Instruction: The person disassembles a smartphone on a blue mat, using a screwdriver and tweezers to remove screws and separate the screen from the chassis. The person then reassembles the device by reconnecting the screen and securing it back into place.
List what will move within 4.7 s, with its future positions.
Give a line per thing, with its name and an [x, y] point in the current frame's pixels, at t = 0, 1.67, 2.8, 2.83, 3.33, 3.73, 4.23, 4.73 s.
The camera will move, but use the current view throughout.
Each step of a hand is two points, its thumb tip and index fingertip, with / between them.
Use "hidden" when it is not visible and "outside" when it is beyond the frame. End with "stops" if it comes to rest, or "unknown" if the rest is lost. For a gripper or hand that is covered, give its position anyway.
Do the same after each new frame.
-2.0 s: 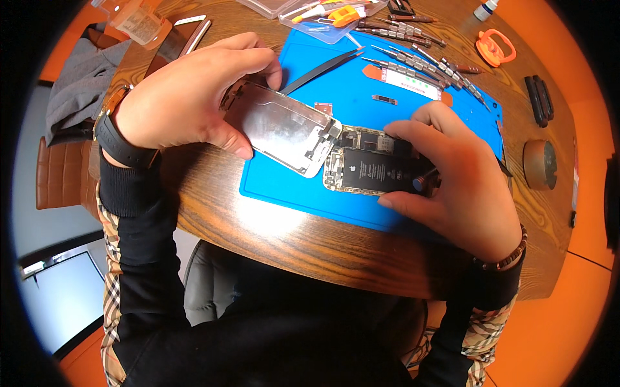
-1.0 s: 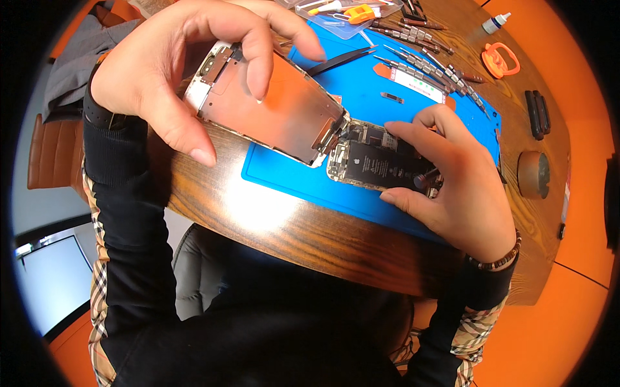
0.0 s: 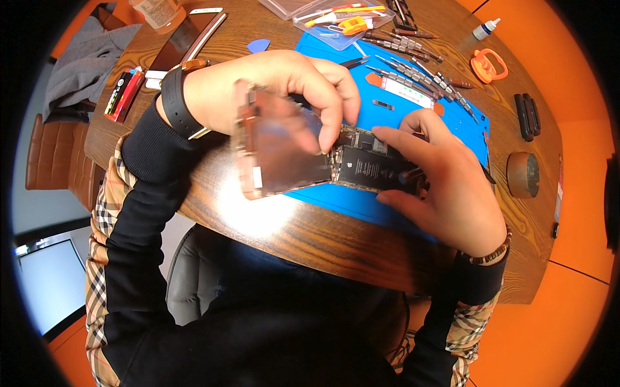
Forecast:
white phone screen assembly: [281, 145] [276, 161] [274, 157] [274, 156] [276, 156] [277, 155] [279, 152] [275, 149]
metal precision screwdriver: [410, 177] [426, 100] [387, 106] [387, 105] [383, 107] [372, 114] [377, 108] [385, 107]
left hand: [304, 156]/[315, 148] [309, 160]/[326, 153] [307, 148]/[322, 148] [307, 148]/[322, 148] [307, 149]/[323, 147] [307, 151]/[325, 147] [310, 150]/[327, 146] [312, 148]/[328, 142]
right hand: [397, 196]/[385, 137] [392, 115]/[467, 51] [364, 122]/[383, 60] [365, 122]/[384, 60] [364, 126]/[377, 68] [361, 129]/[361, 83] [365, 124]/[365, 78] [360, 119]/[367, 64]

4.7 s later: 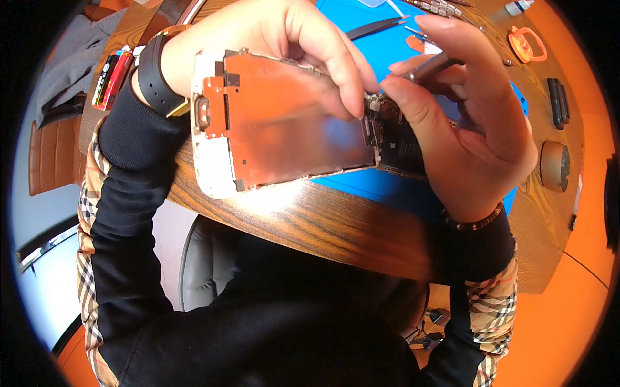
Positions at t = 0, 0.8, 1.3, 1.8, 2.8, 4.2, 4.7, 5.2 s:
metal precision screwdriver: [424, 71] [428, 68] [419, 60] [413, 59] [425, 54] [407, 71] [425, 59] [428, 57]
left hand: [332, 119]/[351, 111] [339, 121]/[357, 116] [315, 114]/[342, 108] [315, 107]/[326, 102] [318, 111]/[332, 107] [321, 116]/[346, 113] stops
right hand: [391, 84]/[402, 15] [389, 80]/[407, 8] [392, 80]/[411, 6] [391, 77]/[413, 3] [390, 60]/outside [393, 92]/[397, 11] [412, 72]/outside [415, 68]/outside

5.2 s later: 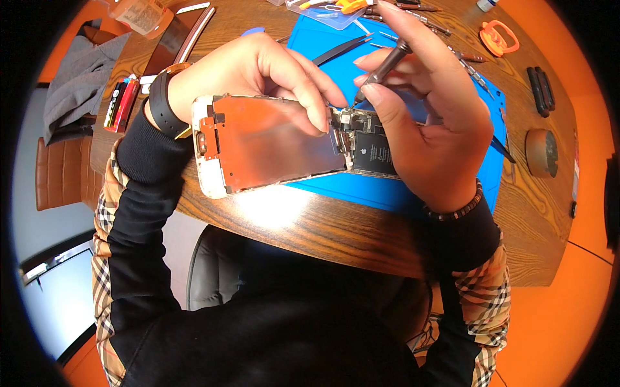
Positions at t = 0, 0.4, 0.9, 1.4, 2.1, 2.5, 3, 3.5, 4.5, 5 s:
white phone screen assembly: [269, 143] [269, 142] [270, 144] [270, 144] [269, 146] [262, 145] [249, 144] [243, 137] [260, 141] [268, 135]
metal precision screwdriver: [381, 72] [374, 71] [377, 73] [378, 73] [438, 65] [491, 99] [493, 168] [475, 168] [514, 159] [515, 118]
left hand: [302, 131]/[318, 128] [301, 128]/[317, 127] [302, 130]/[318, 129] [303, 129]/[319, 126] [295, 132]/[313, 128] [290, 135]/[308, 128] [265, 145]/[282, 130] [256, 147]/[274, 128] [277, 139]/[293, 133] [298, 121]/[312, 127]
right hand: [372, 83]/[386, 8] [371, 81]/[386, 9] [373, 78]/[391, 9] [375, 73]/[398, 9] [435, 58]/[460, 28] [494, 92]/[510, 83] [488, 166]/[495, 153] [479, 176]/[472, 157] [515, 170]/[518, 158] [509, 133]/[505, 91]

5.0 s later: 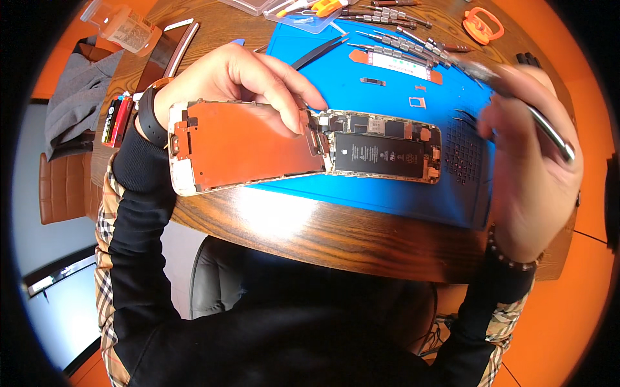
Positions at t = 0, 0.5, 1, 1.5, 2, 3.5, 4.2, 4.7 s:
white phone screen assembly: [248, 143] [250, 162] [248, 111] [261, 88] [300, 97] [405, 66] [392, 68] [342, 72]
metal precision screwdriver: [513, 99] [397, 81] [403, 63] [392, 69] [391, 65] [377, 107] [375, 109] [373, 102]
left hand: [279, 127]/[292, 131] [287, 143]/[302, 138] [275, 145]/[284, 130] [282, 103]/[292, 100] [297, 50]/[314, 73] [359, 68]/[361, 60] [346, 77]/[353, 64] [317, 69]/[336, 70]
right hand: [508, 117]/[497, 70] [376, 87]/[388, 34] [383, 84]/[398, 26] [375, 89]/[394, 27] [375, 82]/[399, 20] [366, 126]/[390, 14] [365, 128]/[381, 20] [360, 114]/[369, 31]

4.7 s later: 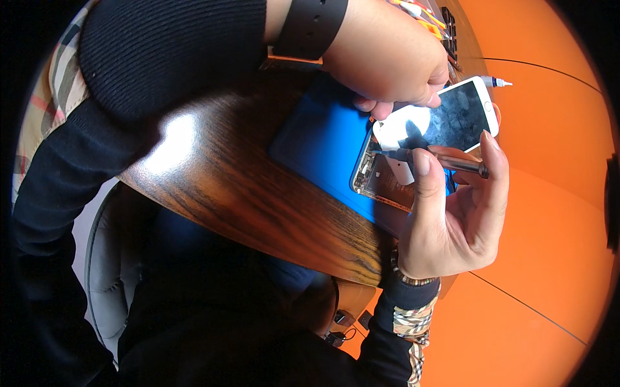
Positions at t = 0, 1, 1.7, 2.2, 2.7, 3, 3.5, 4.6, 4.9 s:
white phone screen assembly: [438, 129] [427, 126] [440, 135] [439, 138] [441, 140] [441, 141] [441, 141] [441, 145] [433, 144]
metal precision screwdriver: [434, 160] [422, 160] [434, 170] [434, 175] [436, 177] [436, 176] [436, 180] [441, 180] [458, 183]
left hand: [437, 119]/[418, 109] [423, 113]/[400, 103] [446, 123]/[420, 123] [433, 121]/[409, 111] [440, 124]/[408, 114] [447, 120]/[404, 114] [422, 129]/[408, 111] [419, 131]/[406, 120] [429, 121]/[405, 121]
right hand: [407, 153]/[478, 127] [406, 165]/[477, 128] [406, 176]/[480, 137] [413, 181]/[495, 140] [407, 181]/[476, 146] [415, 180]/[487, 144] [404, 186]/[486, 149] [427, 185]/[505, 151] [467, 190]/[522, 168]

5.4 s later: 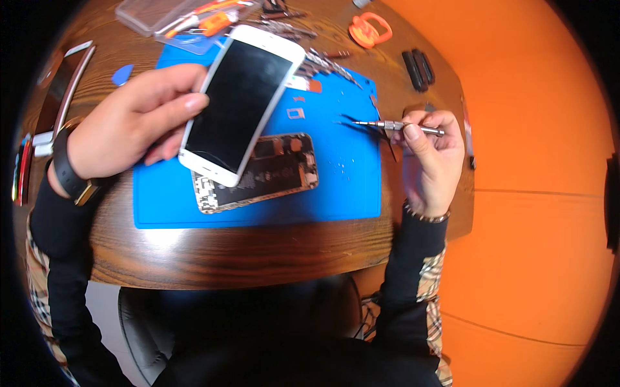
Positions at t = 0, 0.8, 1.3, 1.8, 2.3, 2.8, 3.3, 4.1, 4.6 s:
white phone screen assembly: [238, 104] [146, 105] [148, 101] [156, 103] [219, 107] [243, 95] [213, 102] [211, 109] [276, 94]
open phone chassis with battery: [257, 174] [257, 174] [257, 174] [257, 174] [257, 174] [257, 174] [257, 174] [256, 170] [270, 175]
metal precision screwdriver: [399, 127] [352, 159] [382, 150] [409, 142] [433, 135] [465, 140] [336, 142] hidden hidden
left hand: [201, 96]/[191, 119] [125, 96]/[143, 101] [127, 96]/[141, 103] [133, 95]/[149, 103] [183, 99]/[196, 113] [196, 84]/[230, 82] [207, 83]/[229, 107] [195, 107]/[232, 102] [236, 80]/[237, 100]
right hand: [408, 130]/[427, 119] [364, 164]/[353, 152] [367, 172]/[336, 156] [375, 168]/[347, 144] [430, 145]/[430, 124] [459, 134]/[464, 119] [330, 142]/[323, 134] [283, 200]/[277, 135] [297, 197]/[294, 132]

